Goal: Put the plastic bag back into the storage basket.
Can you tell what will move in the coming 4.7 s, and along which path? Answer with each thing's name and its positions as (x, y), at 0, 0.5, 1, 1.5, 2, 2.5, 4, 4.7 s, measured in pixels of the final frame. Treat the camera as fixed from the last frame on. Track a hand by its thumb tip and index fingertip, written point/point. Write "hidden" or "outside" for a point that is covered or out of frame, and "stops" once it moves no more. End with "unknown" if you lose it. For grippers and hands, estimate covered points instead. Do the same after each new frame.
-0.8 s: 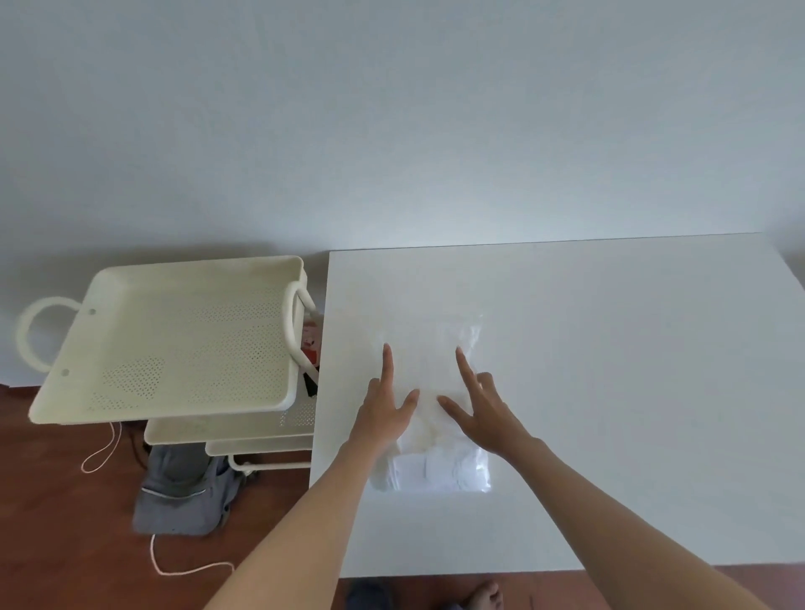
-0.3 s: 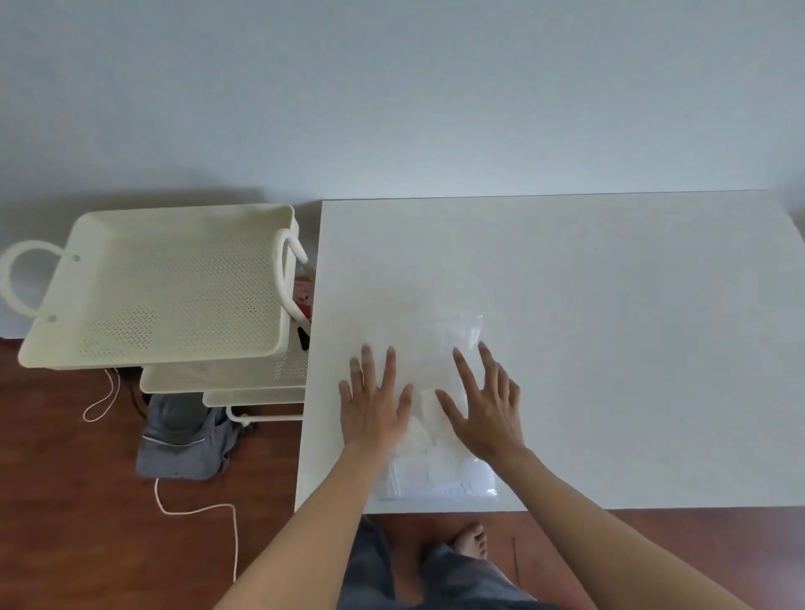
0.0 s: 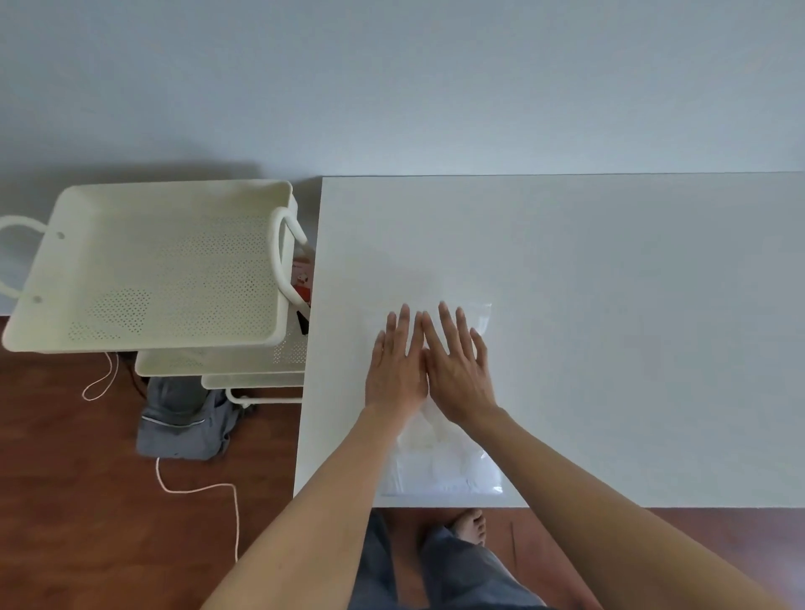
clear plastic bag with white pads: (431, 400) (432, 403) (429, 402) (431, 399) (430, 401) (427, 399) (143, 196) (184, 270)
left hand: (419, 350)/(413, 313) (420, 360)/(411, 324) (412, 357)/(404, 324) (399, 361)/(381, 324) (404, 428)/(374, 397) (429, 429)/(383, 383) (132, 222)/(96, 187) (170, 300)/(154, 280)
right hand: (431, 353)/(432, 317) (436, 363)/(439, 329) (424, 363)/(423, 328) (464, 365)/(474, 327) (478, 441)/(489, 398) (455, 434)/(479, 379) (160, 239)/(195, 182) (188, 313)/(229, 278)

